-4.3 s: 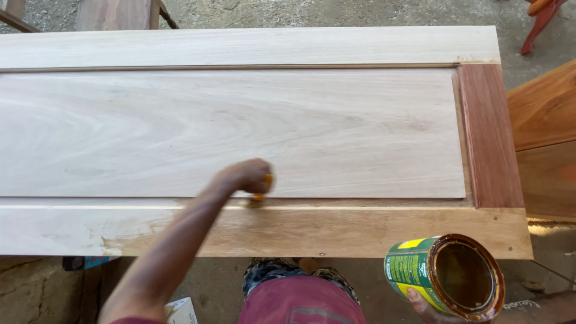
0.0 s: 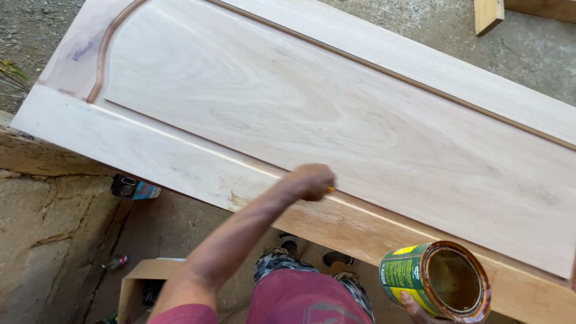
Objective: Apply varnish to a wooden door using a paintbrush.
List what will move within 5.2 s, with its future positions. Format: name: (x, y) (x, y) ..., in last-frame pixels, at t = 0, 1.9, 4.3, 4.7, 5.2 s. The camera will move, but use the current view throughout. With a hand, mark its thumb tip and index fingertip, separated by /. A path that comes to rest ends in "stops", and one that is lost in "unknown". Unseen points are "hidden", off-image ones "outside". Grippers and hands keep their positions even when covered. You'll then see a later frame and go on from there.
yellow-handled paintbrush: (328, 190) (320, 201) (361, 201) (339, 188) (323, 175)
left hand: (320, 190)/(313, 194) (319, 213)/(318, 216) (374, 201)/(376, 199) (342, 191)/(342, 191) (329, 182)/(329, 182)

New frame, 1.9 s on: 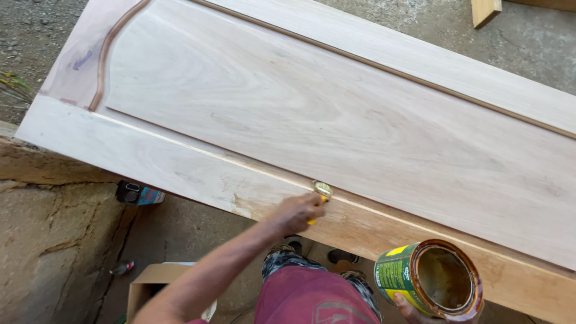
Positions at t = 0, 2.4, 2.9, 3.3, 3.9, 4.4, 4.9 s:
yellow-handled paintbrush: (319, 199) (360, 198) (338, 186) (322, 173) (292, 167) (321, 273) outside
green and yellow varnish can: hidden hidden hidden hidden (492, 298) (485, 318) outside
left hand: (318, 211)/(318, 214) (373, 198)/(375, 196) (341, 188)/(341, 188) (327, 179)/(327, 179) (303, 166)/(302, 169) (303, 282)/(301, 266) outside

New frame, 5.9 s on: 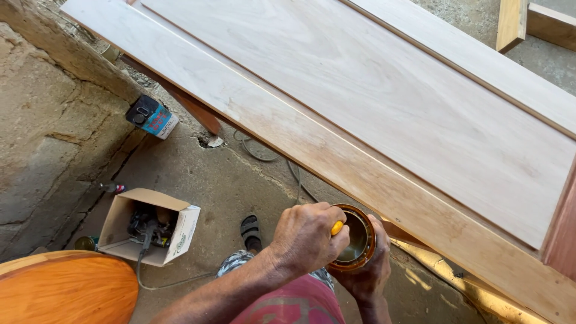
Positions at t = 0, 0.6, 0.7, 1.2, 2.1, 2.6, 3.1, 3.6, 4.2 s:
yellow-handled paintbrush: (337, 229) (336, 227) (336, 226) (340, 229) (302, 230) (303, 233) (297, 234) (328, 271) (322, 274)
green and yellow varnish can: (349, 240) (346, 241) (345, 241) (343, 240) (336, 237) (337, 235) (340, 233) (345, 245) (343, 242)
left hand: (346, 229)/(340, 221) (341, 226)/(328, 225) (340, 226)/(327, 224) (343, 233)/(328, 225) (290, 225)/(296, 223) (284, 227)/(292, 225) (276, 230)/(284, 226) (319, 298)/(330, 287) (312, 310)/(322, 290)
right hand: (321, 257)/(373, 224) (317, 258)/(369, 224) (316, 257)/(367, 225) (312, 257)/(362, 223) (315, 252)/(365, 219) (312, 255)/(367, 218) (315, 254)/(370, 217) (327, 273)/(379, 229) (324, 264)/(375, 225)

